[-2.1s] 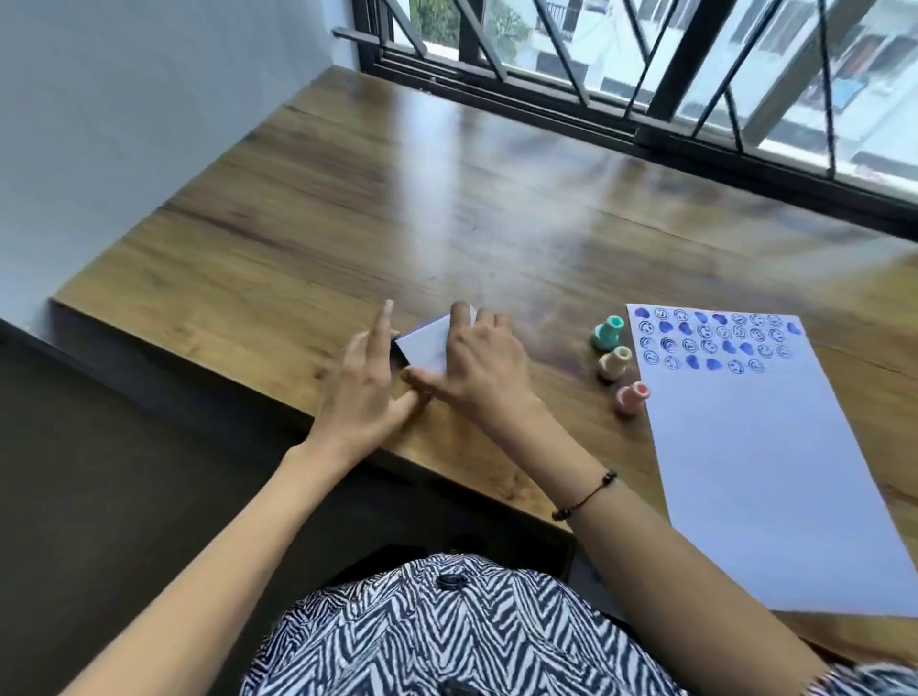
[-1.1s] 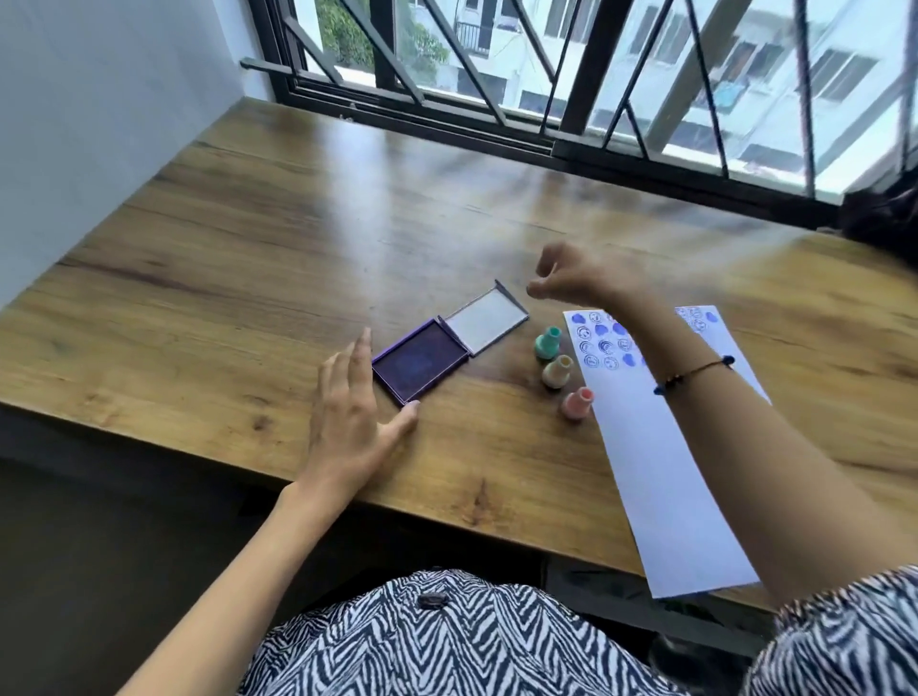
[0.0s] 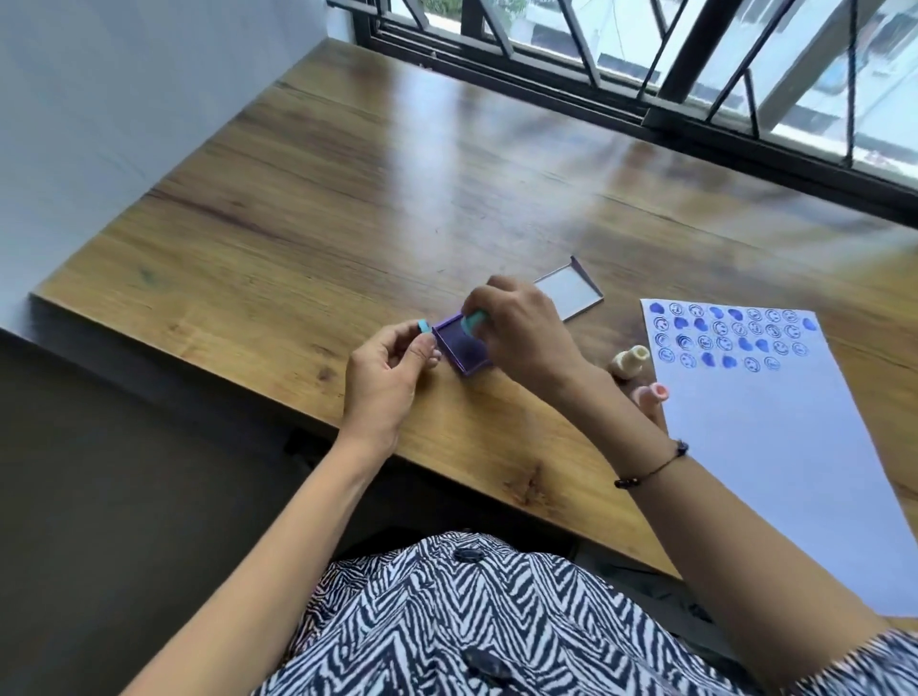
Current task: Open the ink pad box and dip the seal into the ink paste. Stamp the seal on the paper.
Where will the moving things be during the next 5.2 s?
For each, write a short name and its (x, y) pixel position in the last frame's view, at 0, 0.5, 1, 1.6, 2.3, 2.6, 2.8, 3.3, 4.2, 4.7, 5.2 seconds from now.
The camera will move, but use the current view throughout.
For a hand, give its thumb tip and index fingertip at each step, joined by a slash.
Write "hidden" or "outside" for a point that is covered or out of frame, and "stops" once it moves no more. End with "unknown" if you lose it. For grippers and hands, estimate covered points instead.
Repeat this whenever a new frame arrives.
teal stamp: (475, 321) (458, 336) (469, 330) (613, 280) (839, 393) (824, 364) (812, 363) (797, 361) (890, 364) (859, 399) (789, 369)
teal stamp cap: (423, 327) (431, 329) (434, 333) (480, 323) (797, 399) (792, 405) (792, 404) (794, 404) (791, 404) (807, 390) (759, 358)
left hand: (430, 334)/(433, 324) (440, 335)/(446, 320) (443, 339)/(447, 324) (490, 329)/(494, 320) (802, 411)/(790, 394) (795, 415)/(786, 397) (797, 415)/(784, 395) (798, 412)/(785, 392) (797, 414)/(784, 394) (803, 403)/(804, 387) (754, 360)/(744, 346)
right hand: (486, 320)/(470, 313) (459, 334)/(460, 327) (483, 332)/(473, 315) (591, 282)/(592, 263) (827, 392)/(839, 389) (815, 367)/(814, 356) (806, 365)/(803, 354) (801, 363)/(800, 355) (867, 366)/(873, 357) (837, 395)/(855, 388) (765, 361)/(779, 360)

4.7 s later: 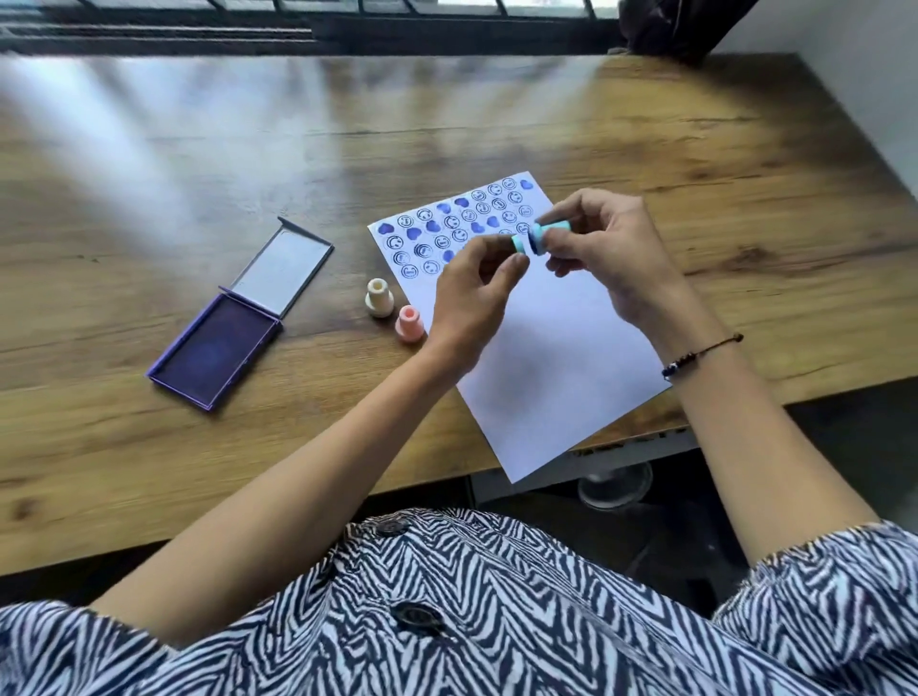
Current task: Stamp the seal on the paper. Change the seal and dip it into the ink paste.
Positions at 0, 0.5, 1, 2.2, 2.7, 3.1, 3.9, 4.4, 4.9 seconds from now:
teal stamp: (548, 234) (480, 236) (354, 236) stops
cream stamp: (379, 297) (379, 297) (379, 297) (182, 293) (206, 352) (211, 351) (188, 334) (515, 248) (570, 239)
teal stamp cap: (519, 244) (462, 238) hidden hidden hidden hidden hidden hidden hidden
cream stamp cap: hidden hidden hidden (141, 345) (146, 374) (148, 376) (139, 382) (448, 250) (508, 241)
left hand: (520, 258)/(518, 242) (457, 243)/(448, 233) (322, 260)/(329, 249) (127, 334)/(137, 343) (128, 364)/(140, 370) (132, 368)/(139, 366) (119, 375)/(125, 374) (457, 259)/(459, 242) (511, 251)/(511, 230)
right hand: (538, 237)/(542, 226) (466, 238)/(471, 233) (352, 238)/(343, 227) (177, 283)/(164, 287) (197, 334)/(190, 344) (211, 343)/(191, 345) (187, 333)/(165, 342) (510, 242)/(513, 231) (565, 244)/(576, 230)

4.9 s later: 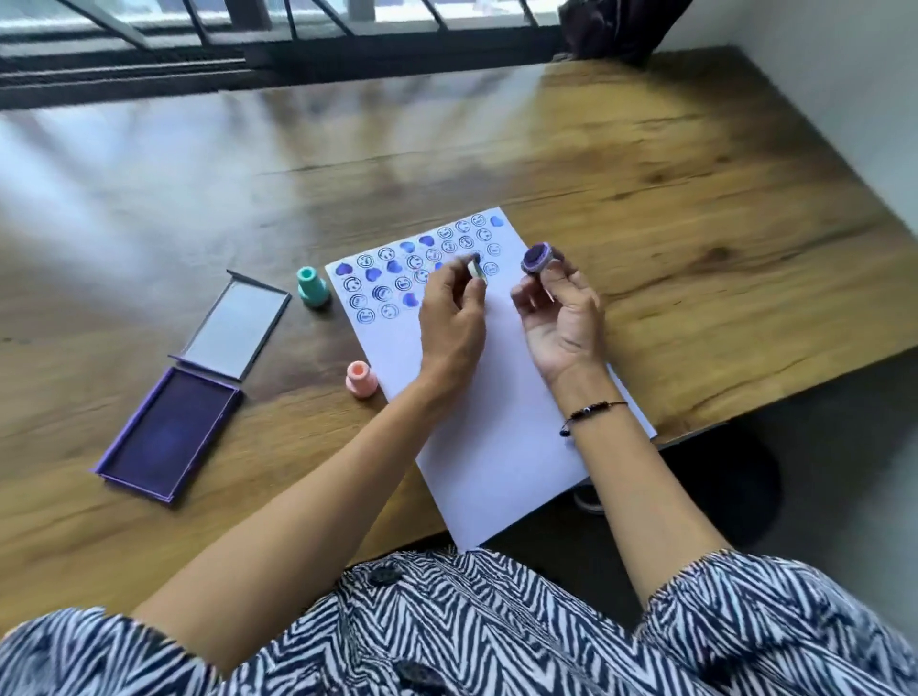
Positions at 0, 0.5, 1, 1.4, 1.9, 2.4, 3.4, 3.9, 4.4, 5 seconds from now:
cream stamp: (538, 261) (519, 250) (510, 253) (510, 253) (550, 229) (522, 249) (356, 290) (332, 315) stops
pink stamp: (360, 379) (360, 379) (360, 379) (360, 379) (360, 379) (360, 379) (360, 379) (360, 379) (323, 368) (246, 391)
pink stamp cap: hidden hidden hidden hidden hidden hidden hidden hidden (315, 371) (198, 410)
left hand: (478, 281)/(476, 258) (481, 287)/(479, 266) (479, 288)/(477, 266) (480, 288)/(476, 264) (482, 289)/(479, 264) (483, 275)/(488, 262) (328, 292)/(332, 283) (300, 325)/(307, 314) (314, 356)/(327, 346) (183, 398)/(204, 410)
right hand: (533, 267)/(542, 255) (519, 248)/(513, 240) (513, 254)/(505, 248) (515, 249)/(506, 245) (543, 239)/(545, 226) (518, 249)/(517, 239) (354, 289)/(355, 280) (313, 297)/(359, 282) (313, 351)/(329, 349) (255, 383)/(247, 372)

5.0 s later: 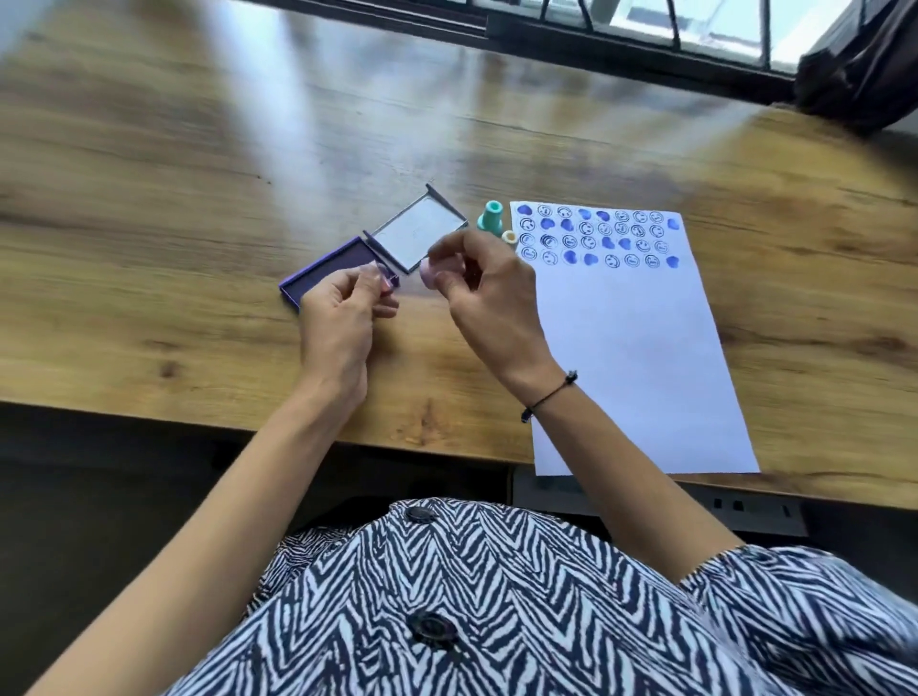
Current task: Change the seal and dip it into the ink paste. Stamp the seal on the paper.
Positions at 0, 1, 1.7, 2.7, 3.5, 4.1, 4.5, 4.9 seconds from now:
purple ink pad: (330, 271) (310, 297) (308, 297) (319, 289) stops
pink stamp: (438, 268) (311, 287) (306, 281) (679, 332) (681, 254) (666, 258) stops
pink stamp cap: (383, 276) (261, 287) (263, 288) (654, 260) (653, 274) stops
left hand: (374, 262)/(389, 276) (259, 292)/(267, 283) (262, 289)/(267, 278) (654, 265)/(653, 261) (653, 275)/(647, 265) stops
right hand: (436, 270)/(434, 259) (312, 269)/(309, 266) (312, 263)/(298, 264) (677, 331)/(684, 323) (682, 247)/(678, 243) (688, 247)/(674, 241) (683, 251)/(669, 247) (682, 252)/(666, 250)

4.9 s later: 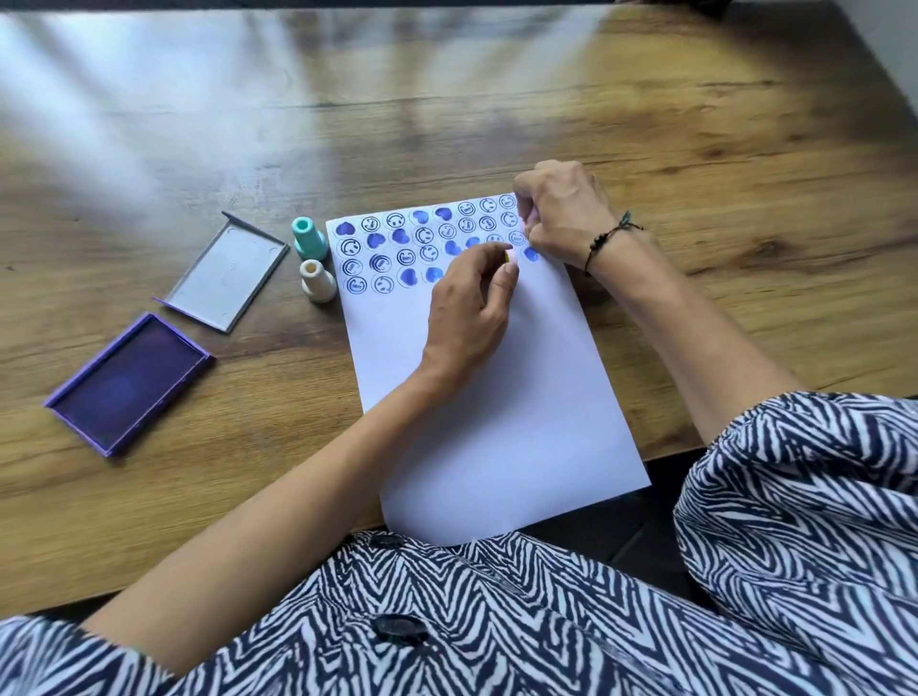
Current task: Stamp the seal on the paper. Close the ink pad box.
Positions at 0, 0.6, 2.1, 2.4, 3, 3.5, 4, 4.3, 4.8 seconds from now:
grey ink pad lid: (225, 274) (225, 274) (225, 274) (225, 274) (244, 255) (228, 233) (68, 354) (130, 365) (142, 393)
pink stamp: (531, 220) (597, 206) (433, 313) (336, 312) (316, 331) stops
pink stamp cap: (511, 255) (511, 254) (420, 312) hidden hidden hidden hidden hidden hidden
left hand: (508, 260)/(504, 244) (510, 257)/(507, 251) (413, 286)/(436, 328) (280, 318)/(310, 332) (256, 290)/(199, 234) (255, 268)/(184, 217) (119, 389)/outside (166, 459)/outside (137, 458)/outside
right hand: (543, 213)/(527, 214) (578, 204)/(595, 197) (433, 297)/(436, 292) (338, 303)/(336, 274) (304, 307)/(326, 249) (207, 295)/(239, 279) (12, 349)/(65, 395) (84, 427)/(151, 345) (106, 458)/(161, 368)

